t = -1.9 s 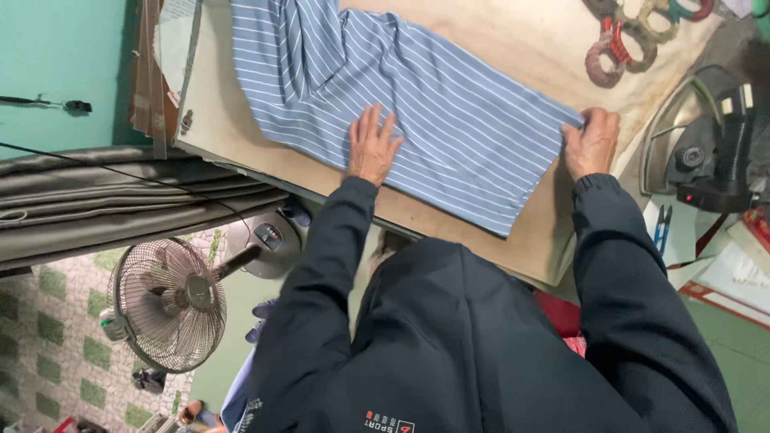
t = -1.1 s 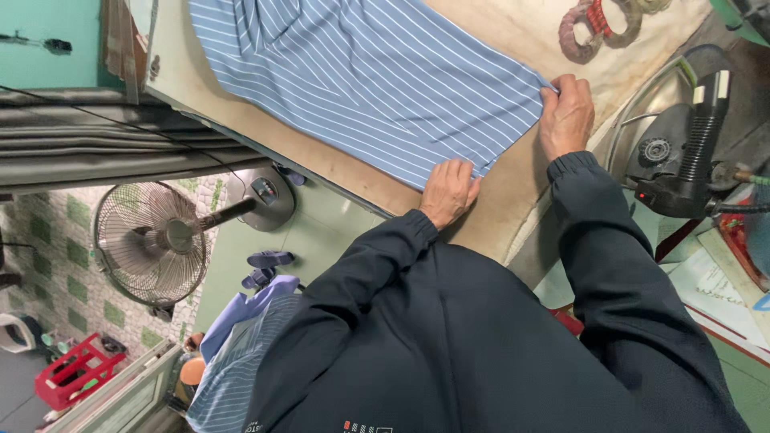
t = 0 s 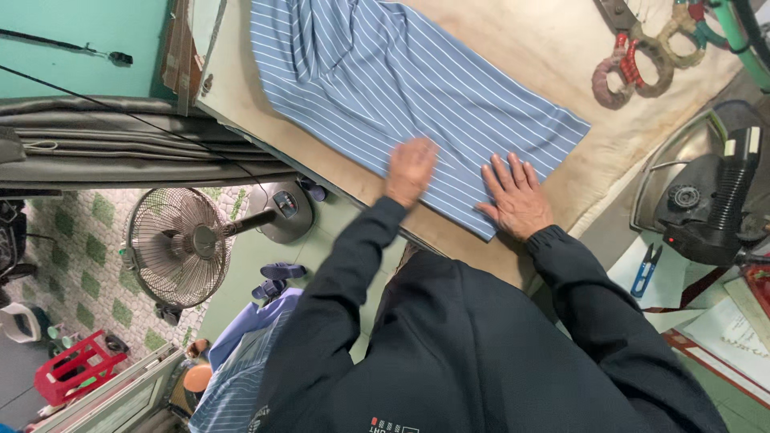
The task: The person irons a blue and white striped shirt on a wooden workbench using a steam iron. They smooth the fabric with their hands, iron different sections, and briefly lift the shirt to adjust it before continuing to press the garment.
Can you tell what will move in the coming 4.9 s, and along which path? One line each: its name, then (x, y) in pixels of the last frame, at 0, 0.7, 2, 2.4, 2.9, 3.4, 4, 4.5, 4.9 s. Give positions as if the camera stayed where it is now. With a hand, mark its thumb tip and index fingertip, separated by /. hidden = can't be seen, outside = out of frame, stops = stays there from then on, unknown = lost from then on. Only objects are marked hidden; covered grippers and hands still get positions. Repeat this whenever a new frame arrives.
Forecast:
steam iron: (700, 192) (700, 192) (700, 192) (700, 192) (700, 192) (692, 186) (473, 186) (462, 181) (428, 164)
left hand: (436, 161)/(442, 148) (473, 193)/(476, 160) (506, 256)/(519, 214) (509, 256)/(521, 219) (505, 241)/(510, 208) (493, 233)/(496, 201) (441, 181)/(434, 156) (389, 140)/(364, 120) (376, 132)/(365, 111)
right hand: (475, 208)/(482, 170) (486, 198)/(501, 152) (522, 187)/(526, 156) (512, 208)/(512, 183) (548, 218)/(553, 194) (700, 166)/(736, 159) (460, 193)/(480, 184) (449, 192)/(470, 180) (415, 178)/(433, 167)

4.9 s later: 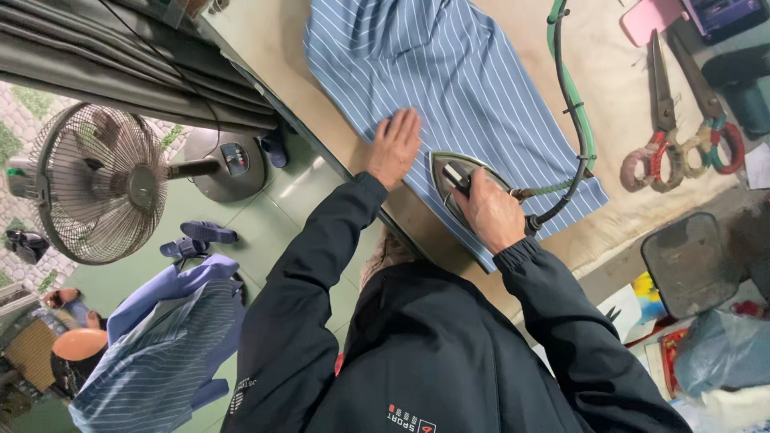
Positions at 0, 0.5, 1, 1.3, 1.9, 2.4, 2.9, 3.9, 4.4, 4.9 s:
steam iron: (469, 190) (429, 141) (527, 253) (528, 243) (558, 242) (533, 239) (534, 242) (688, 266) (708, 271) (731, 276)
left hand: (427, 139)/(426, 115) (391, 96)/(398, 73) (414, 100)/(404, 65) (503, 236)/(519, 215) (507, 289)/(531, 276) (477, 224)/(481, 200) (509, 270)/(526, 257) (419, 245)/(424, 230) (361, 187)/(361, 171) outside
right hand: (454, 201)/(476, 196) (408, 137)/(435, 118) (511, 271)/(541, 265) (532, 256)/(551, 257) (564, 242)/(586, 247) (517, 256)/(544, 253) (538, 258)/(559, 251) (720, 250)/(711, 279) unknown

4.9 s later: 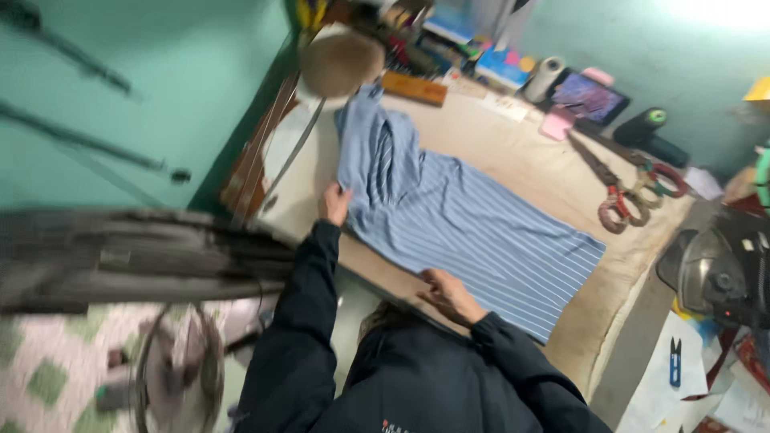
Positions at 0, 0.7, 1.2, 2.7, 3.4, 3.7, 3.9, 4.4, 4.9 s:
blue striped shorts: (451, 216) (473, 263) (538, 402) outside outside outside outside outside outside
left hand: (357, 184)/(336, 180) (421, 290)/(426, 251) outside outside outside outside outside outside outside
right hand: (419, 297)/(422, 270) (432, 289)/(427, 288) outside outside outside outside outside outside outside

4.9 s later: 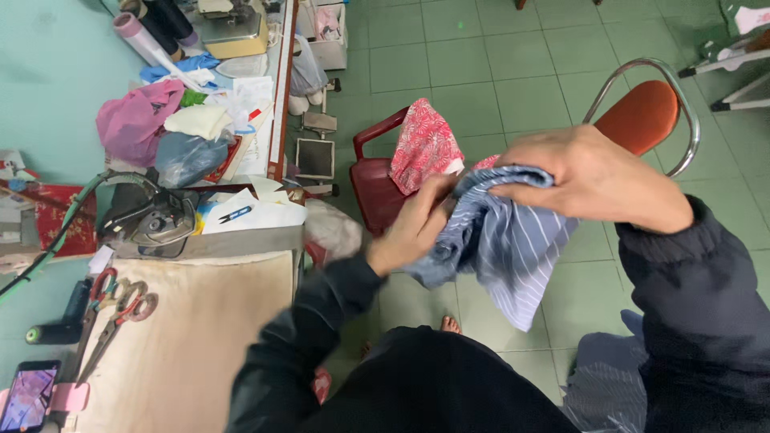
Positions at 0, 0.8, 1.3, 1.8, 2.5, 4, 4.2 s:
blue striped shorts: (499, 235) (430, 222) (381, 212) (389, 163) (359, 169) (511, 81) (492, 65)
left hand: (450, 205)/(464, 182) (520, 129)/(474, 132) (434, 115)/(414, 131) (322, 50)/(323, 67) (289, 31)/(287, 8) unknown
right hand: (497, 200)/(501, 185) (481, 250)/(472, 256) (404, 199)/(394, 212) (403, 189)/(404, 186) (413, 159)/(417, 157) (567, 12)/(571, 8) (550, 45)/(551, 39)

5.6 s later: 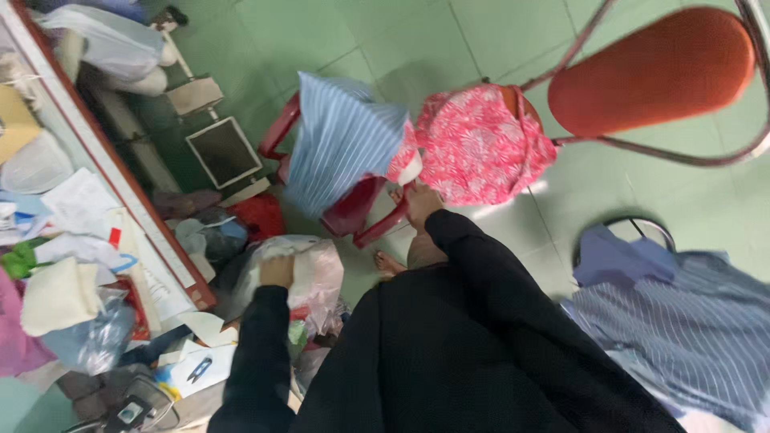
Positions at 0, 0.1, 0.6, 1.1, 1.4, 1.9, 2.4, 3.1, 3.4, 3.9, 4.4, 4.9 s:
blue striped shirt: (686, 337) (686, 337) (686, 337) (686, 337) (686, 337) (686, 337) (735, 378) (729, 377) (736, 370) (618, 318) (423, 418) outside
left hand: (293, 266)/(297, 260) (330, 287)/(334, 273) (367, 348)/(369, 337) (409, 356)/(411, 359) (401, 317)/(392, 308) (411, 349)/(404, 352) (420, 355)/(412, 352) (436, 364)/(432, 375) (437, 354)/(432, 348) (567, 407)/(559, 367) outside outside
right hand: (405, 209)/(402, 192) (427, 219)/(431, 215) (501, 291)/(507, 292) (524, 254)/(525, 252) (585, 323)/(590, 323) outside outside outside outside (646, 354)/(636, 331) (481, 346)/(462, 372) outside

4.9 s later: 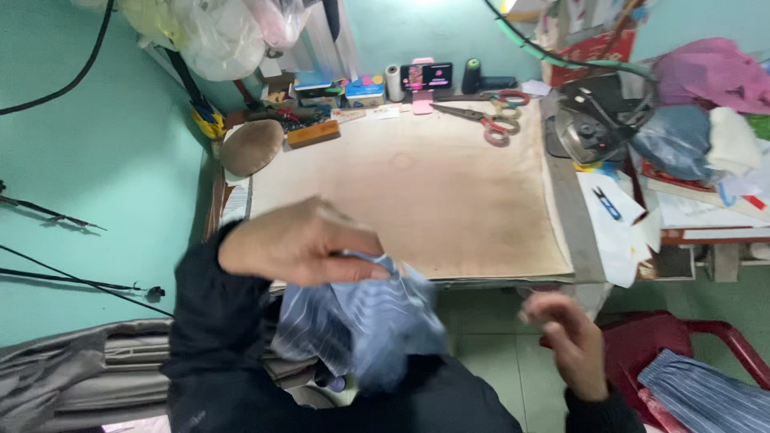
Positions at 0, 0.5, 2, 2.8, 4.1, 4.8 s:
blue striped shirt: (361, 325) (372, 265) (378, 200) (380, 212) (343, 185) (339, 211)
left hand: (381, 287)/(368, 277) (372, 185)/(365, 190) (356, 229)/(337, 230) (337, 259)/(322, 257) (387, 187)/(387, 171) (268, 211)/(285, 185)
right hand: (544, 325)/(533, 320) (400, 219)/(380, 217) (472, 181)/(478, 175) (471, 214)/(483, 205) (414, 195)/(411, 171) (367, 198)/(359, 201)

